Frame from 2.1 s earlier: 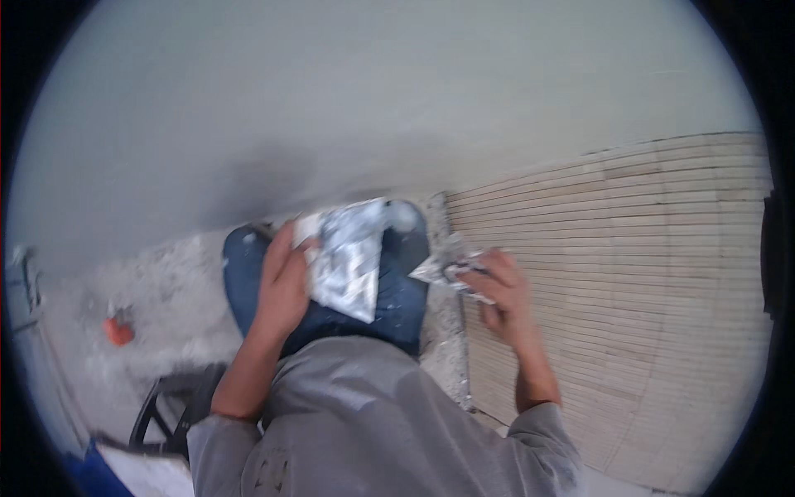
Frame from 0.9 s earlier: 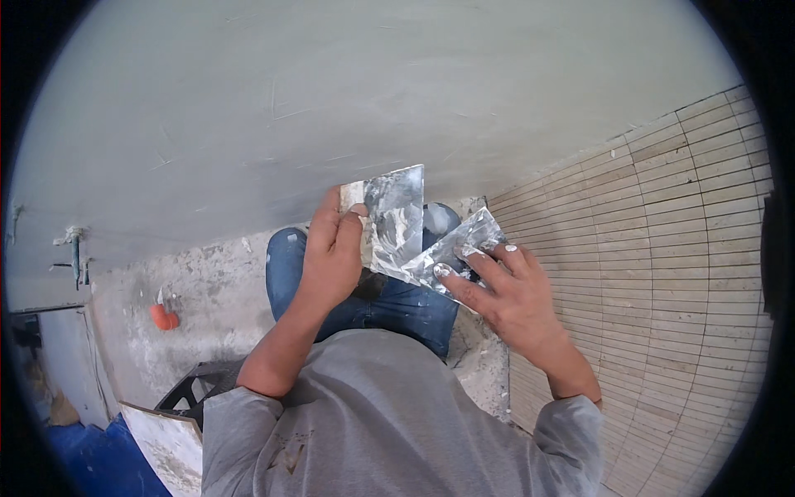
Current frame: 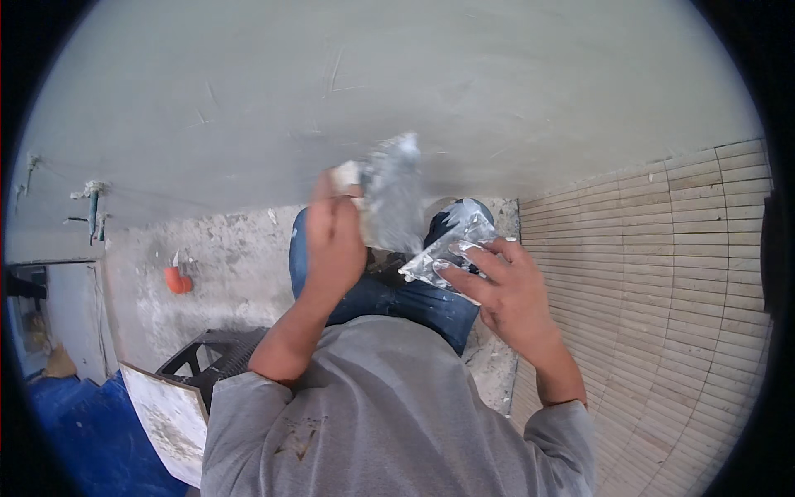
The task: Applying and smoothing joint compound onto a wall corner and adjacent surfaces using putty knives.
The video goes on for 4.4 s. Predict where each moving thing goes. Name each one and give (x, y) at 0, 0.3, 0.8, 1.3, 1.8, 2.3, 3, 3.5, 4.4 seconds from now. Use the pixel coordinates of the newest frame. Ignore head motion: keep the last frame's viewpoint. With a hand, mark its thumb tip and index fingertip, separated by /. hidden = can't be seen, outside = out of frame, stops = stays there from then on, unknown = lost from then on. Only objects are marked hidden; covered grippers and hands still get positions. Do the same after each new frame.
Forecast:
wide steel putty knife: (388, 194) (386, 224) (379, 232) (389, 240) (332, 217) (354, 240) (354, 246) (350, 252) (375, 256)
steel putty knife: (452, 247) (444, 254) (459, 233) (445, 232) (512, 255) (628, 195) (624, 168) (662, 149) (618, 187)
left hand: (345, 196)/(345, 175) (351, 226)/(356, 212) (341, 216)/(355, 196) (360, 225)/(368, 209) (311, 224)/(306, 207) (326, 236)/(331, 219) (322, 245)/(324, 229) (322, 256)/(321, 239) (347, 244)/(359, 239)
right hand: (479, 287)/(452, 270) (451, 278)/(436, 245) (494, 264)/(457, 254) (474, 266)/(440, 253) (525, 273)/(519, 252) (640, 208)/(635, 195) (640, 173)/(632, 163) (673, 144)/(661, 139) (635, 197)/(626, 184)

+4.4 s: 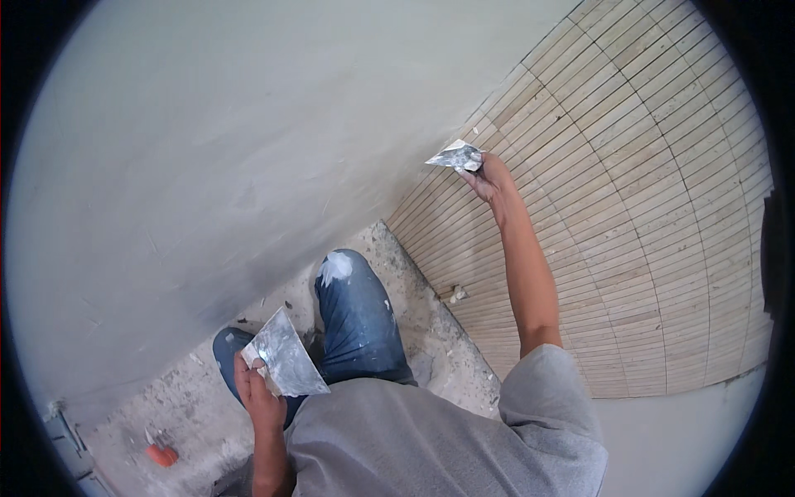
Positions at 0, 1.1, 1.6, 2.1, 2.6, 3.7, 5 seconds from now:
wide steel putty knife: (282, 357) (286, 359) (292, 345) (284, 309) (359, 333) (328, 341) (332, 341)
steel putty knife: (456, 157) (515, 50) (543, 132) (380, 285) (335, 280) (305, 290) (312, 288)
left hand: (256, 361)/(262, 351) (257, 364)/(263, 351) (266, 350)/(265, 329) (281, 330)/(262, 314) (334, 329)/(337, 306) (299, 338)/(305, 318) (306, 337)/(312, 319)
right hand: (476, 155)/(462, 150) (534, 35)/(518, 40) (569, 151)/(555, 139) (397, 304)/(385, 280) (371, 292)/(352, 290) (473, 166)/(474, 151) (460, 168)/(454, 153)

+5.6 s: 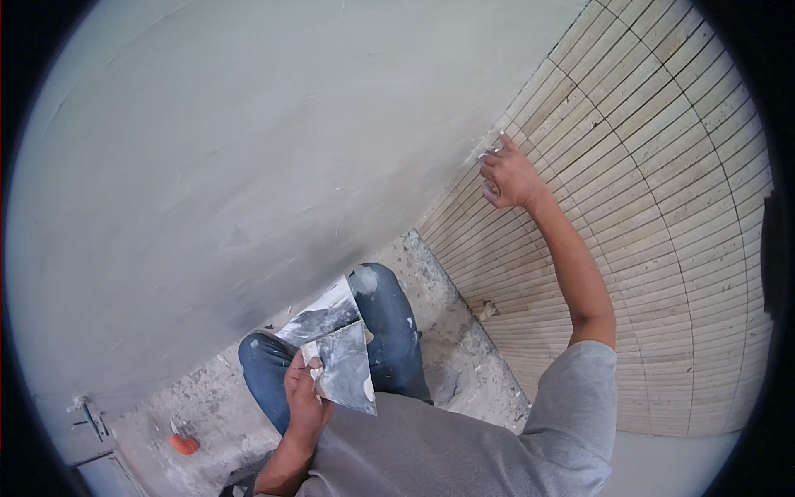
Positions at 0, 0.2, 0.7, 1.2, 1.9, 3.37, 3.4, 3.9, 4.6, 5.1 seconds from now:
wide steel putty knife: (340, 367) (341, 366) (338, 362) (324, 362) (279, 404) outside outside outside (221, 461) (235, 448)
steel putty knife: (323, 314) (323, 314) (320, 311) (291, 314) (231, 364) outside outside outside (240, 448) (244, 357)
left hand: (315, 360)/(323, 342) (315, 359)/(324, 341) (315, 357)/(322, 339) (299, 364)/(302, 339) (252, 416)/(248, 393) outside outside outside (232, 481)/(216, 470) (234, 471)/(216, 455)
right hand: (490, 187)/(493, 177) (482, 203)/(483, 191) (464, 228)/(460, 212) (386, 368)/(358, 349) (320, 366)/(288, 348) outside outside outside (266, 431)/(243, 469) (260, 349)/(240, 354)

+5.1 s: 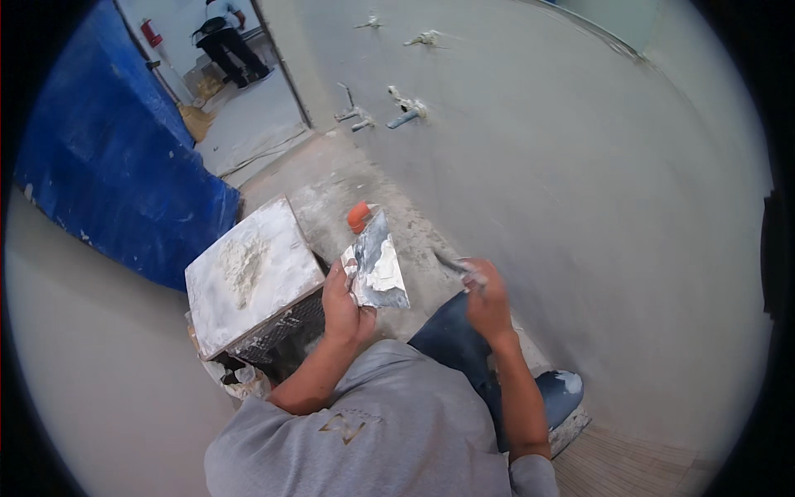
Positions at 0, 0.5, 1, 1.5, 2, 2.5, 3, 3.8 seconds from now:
wide steel putty knife: (374, 265) (484, 295) (550, 348) (557, 358) (556, 317) (549, 312) (551, 353) (526, 326)
steel putty knife: (460, 267) (523, 311) (584, 369) (593, 384) (603, 381) (582, 362) (583, 372) (690, 451)
left hand: (351, 263)/(362, 247) (474, 277)/(488, 272) (557, 319)/(568, 319) (561, 333)/(570, 330) (544, 300)/(555, 295) (530, 294)/(541, 289) (552, 324)/(561, 320) (526, 305)/(532, 307)
right hand: (468, 280)/(462, 263) (539, 313)/(536, 297) (575, 402)/(574, 388) (590, 412)/(586, 397) (588, 401)/(594, 377) (582, 394)/(584, 364) (571, 406)/(565, 391) (681, 463)/(682, 458)

